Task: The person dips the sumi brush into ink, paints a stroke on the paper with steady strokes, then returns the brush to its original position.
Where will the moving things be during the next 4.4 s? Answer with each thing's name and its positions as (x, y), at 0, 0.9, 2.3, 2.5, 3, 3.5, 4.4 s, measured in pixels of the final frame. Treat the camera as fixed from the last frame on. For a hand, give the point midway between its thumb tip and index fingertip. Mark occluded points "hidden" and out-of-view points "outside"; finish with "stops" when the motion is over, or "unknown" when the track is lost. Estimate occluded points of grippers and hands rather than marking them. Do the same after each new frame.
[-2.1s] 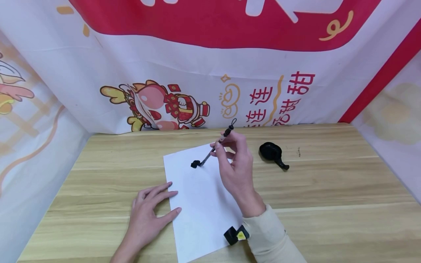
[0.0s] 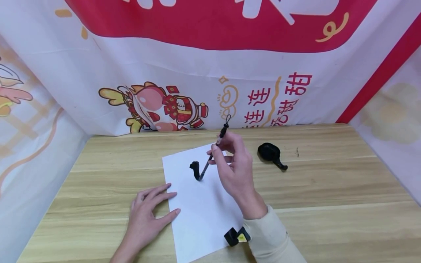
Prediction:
sumi brush with brown handle: (212, 153) (213, 156) (212, 160) (213, 160) (213, 162) (213, 164) (212, 167)

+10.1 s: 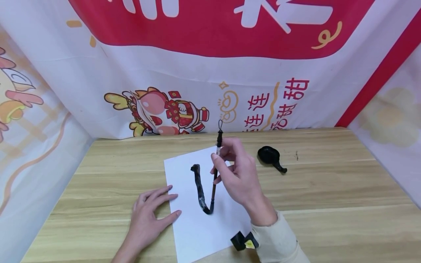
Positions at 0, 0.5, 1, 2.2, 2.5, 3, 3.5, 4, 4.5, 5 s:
sumi brush with brown handle: (216, 173) (216, 173) (229, 158) (239, 154) (242, 158) (259, 177) (276, 191) (277, 198) stops

